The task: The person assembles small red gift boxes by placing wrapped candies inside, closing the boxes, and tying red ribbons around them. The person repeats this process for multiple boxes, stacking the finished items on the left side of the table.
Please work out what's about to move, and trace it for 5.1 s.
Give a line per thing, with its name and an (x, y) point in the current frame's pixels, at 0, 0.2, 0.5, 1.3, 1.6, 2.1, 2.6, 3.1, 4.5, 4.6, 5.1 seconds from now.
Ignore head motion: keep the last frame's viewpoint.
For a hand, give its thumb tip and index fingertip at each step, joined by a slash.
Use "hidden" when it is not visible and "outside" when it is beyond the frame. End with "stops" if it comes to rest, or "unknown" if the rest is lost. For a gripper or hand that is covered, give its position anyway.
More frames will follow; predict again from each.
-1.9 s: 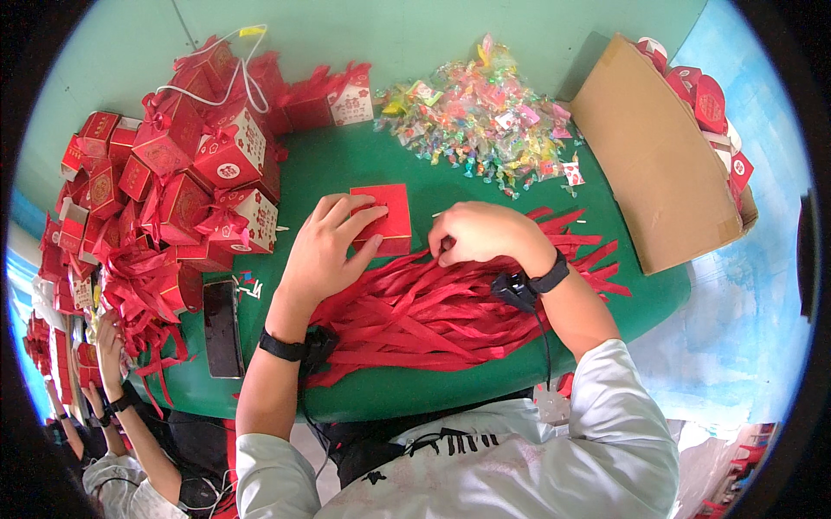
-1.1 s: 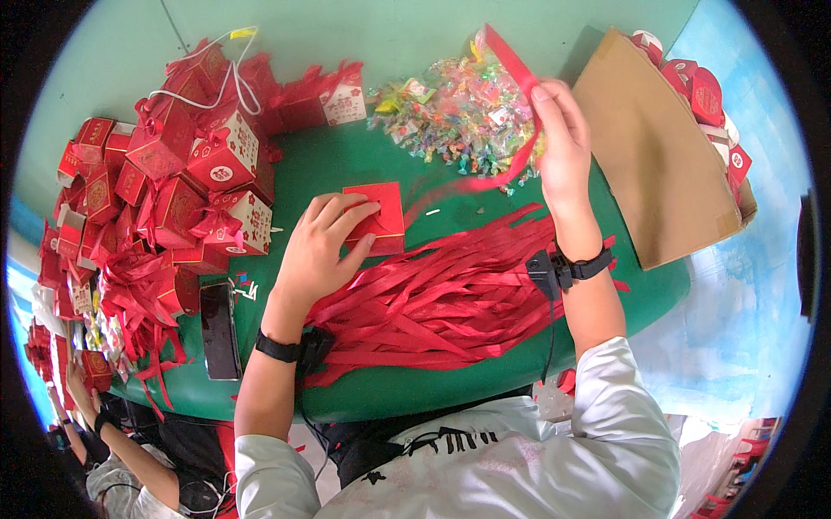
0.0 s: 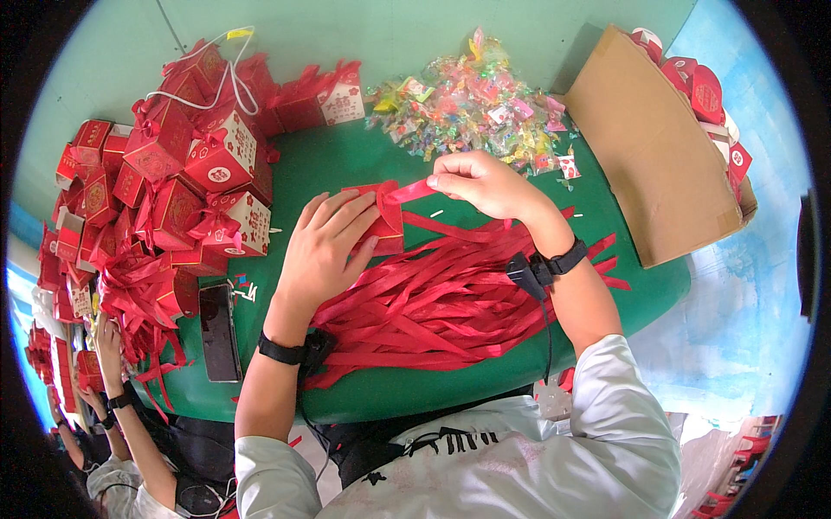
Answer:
red ribbon: (426, 189) (420, 202) (386, 182) (372, 191) (367, 192) (366, 194) (365, 194) (365, 195) (363, 199) stops
left hand: (368, 239)/(374, 208) (359, 232)/(363, 190) (350, 221)/(340, 172) (335, 210)/(322, 180) (332, 212)/(320, 180) (333, 211)/(324, 184) (332, 211)/(323, 184) (333, 212)/(335, 190) (329, 212)/(329, 193) (322, 206)/(324, 194) (318, 199)/(319, 185)
right hand: (426, 181)/(449, 195) (424, 170)/(434, 181) (385, 176)/(379, 153) (367, 177)/(378, 192) (368, 181)/(380, 192) (367, 185)/(376, 191) (365, 189)/(376, 193) (363, 182)/(373, 193) (362, 188)/(372, 197) stops

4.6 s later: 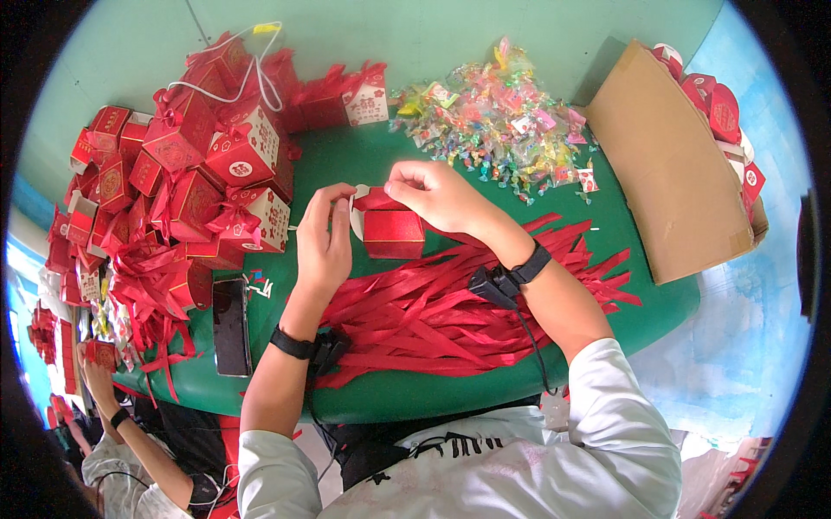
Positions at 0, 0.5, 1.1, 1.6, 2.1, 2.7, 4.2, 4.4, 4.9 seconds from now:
red ribbon: (386, 197) (380, 195) (381, 198) (380, 197) (381, 197) (400, 197) (401, 205) (401, 204) (388, 209)
left hand: (344, 203)/(347, 191) (340, 195)/(342, 182) (354, 227)/(359, 196) (353, 201)/(355, 207) (351, 233)/(352, 224) (352, 196)/(354, 190) (373, 215)/(353, 186) (374, 210)/(359, 201) (354, 202)/(349, 203)
right hand: (384, 187)/(396, 198) (382, 188)/(390, 197) (383, 190)/(392, 196) (379, 191)/(389, 200) (380, 194)/(388, 199) (424, 145)/(423, 147) (404, 218)/(412, 195) (402, 220)/(411, 198) (403, 199)/(413, 191)

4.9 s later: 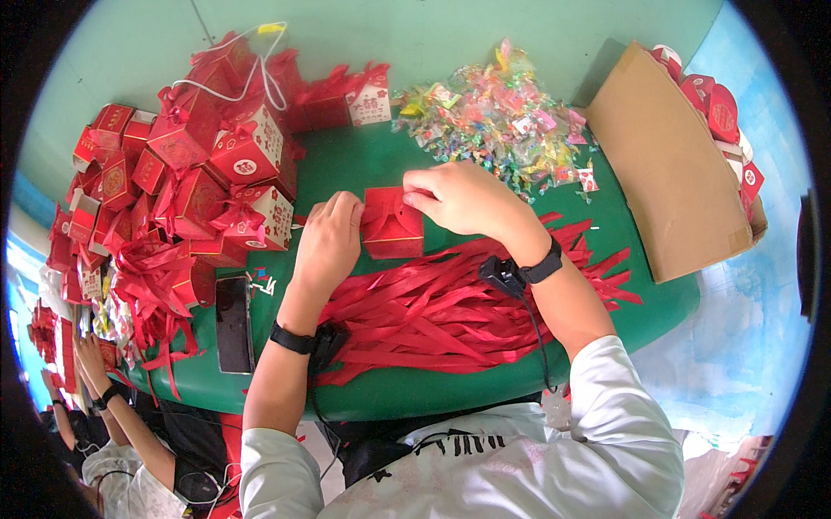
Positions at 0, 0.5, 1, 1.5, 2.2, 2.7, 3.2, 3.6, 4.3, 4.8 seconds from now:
left hand: (358, 204)/(353, 205) (379, 219)/(363, 217) (373, 210)/(363, 214) (351, 201)/(340, 221) (375, 222)/(377, 214) (375, 225)/(380, 211) (377, 216)/(378, 207) (338, 193)/(327, 206) (344, 198)/(339, 220) (346, 226)/(330, 248)
right hand: (407, 201)/(417, 194) (406, 209)/(420, 199) (410, 208)/(424, 210) (405, 213)/(412, 208) (405, 219)/(412, 212) (408, 206)/(412, 200) (395, 229)/(406, 219) (400, 224)/(408, 214) stops

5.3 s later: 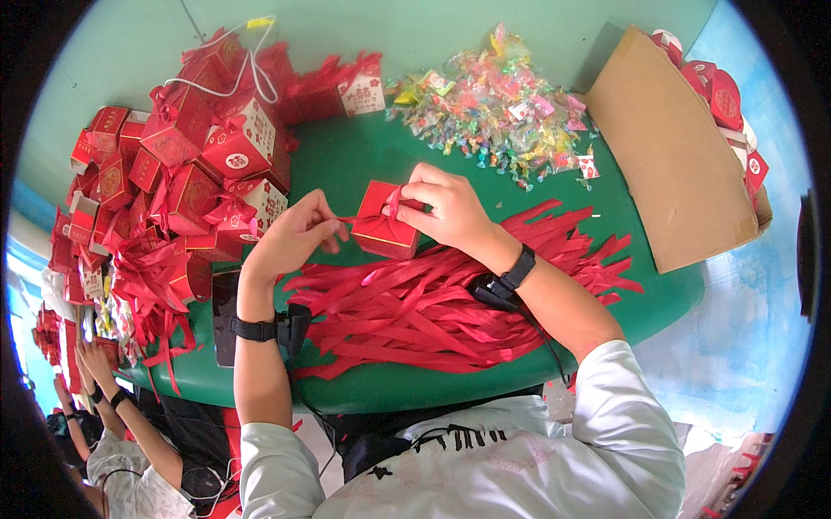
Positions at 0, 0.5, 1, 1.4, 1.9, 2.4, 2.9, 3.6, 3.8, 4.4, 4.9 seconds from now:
left hand: (336, 226)/(335, 222) (348, 249)/(350, 249) (367, 219)/(373, 202) (365, 220)/(369, 214) (372, 217)/(372, 209) (348, 223)/(345, 217) (353, 216)/(352, 208) (357, 214)/(353, 215) (361, 215)/(360, 213) (360, 209)/(363, 213) (356, 199)/(360, 208)
right hand: (393, 214)/(399, 203) (392, 215)/(397, 203) (390, 221)/(395, 209) (388, 221)/(393, 214) (389, 226)/(397, 215) (411, 205)/(419, 194) (408, 203)/(413, 187) (404, 194)/(414, 187) (401, 185)/(409, 193) (422, 165)/(419, 174) (402, 193)/(417, 194)

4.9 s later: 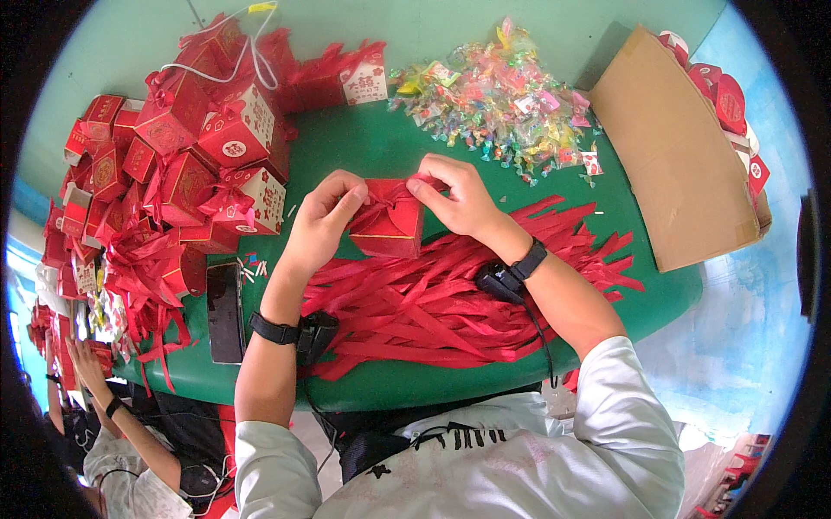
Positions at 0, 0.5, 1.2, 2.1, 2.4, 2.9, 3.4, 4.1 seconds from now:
small red gift box: (387, 219) (389, 217) (390, 219) (390, 218) (389, 219) (339, 143) (330, 137) (326, 117)
red ribbon: (387, 202) (390, 199) (389, 206) (392, 203) (391, 207) (341, 122) (330, 123) (322, 103)
left hand: (358, 189)/(362, 199) (356, 184)/(363, 194) (371, 203)/(359, 209) (376, 212)/(360, 206) (387, 250)/(376, 177) (323, 180)/(295, 134) (349, 202)/(337, 191) (337, 158)/(324, 132)
right hand: (407, 185)/(421, 185) (408, 187)/(429, 187) (410, 191)/(427, 189) (420, 184)/(428, 176) (428, 174)/(426, 169) (429, 168)/(425, 166) (407, 191)/(410, 189) (396, 201)/(400, 199)

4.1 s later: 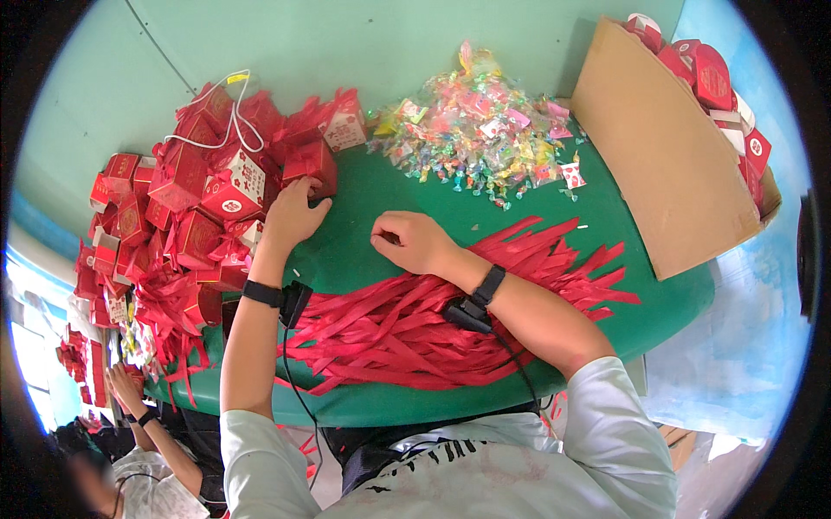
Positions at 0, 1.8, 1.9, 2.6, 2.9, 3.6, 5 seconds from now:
red ribbon: (305, 156) (303, 128) (303, 128) (309, 127) (307, 128) (312, 127) (306, 144)
left hand: (326, 203)/(314, 180) (319, 143)/(300, 133) (320, 142)/(301, 133) (323, 142)/(302, 124) (321, 145)/(302, 123) (325, 139)/(305, 122) (327, 342)/(322, 306)
right hand: (373, 240)/(379, 237) (369, 253)/(372, 252) (369, 253)/(372, 251) (371, 251)/(373, 249) (370, 253)/(373, 250) (369, 254)/(373, 251) (369, 260)/(376, 243)

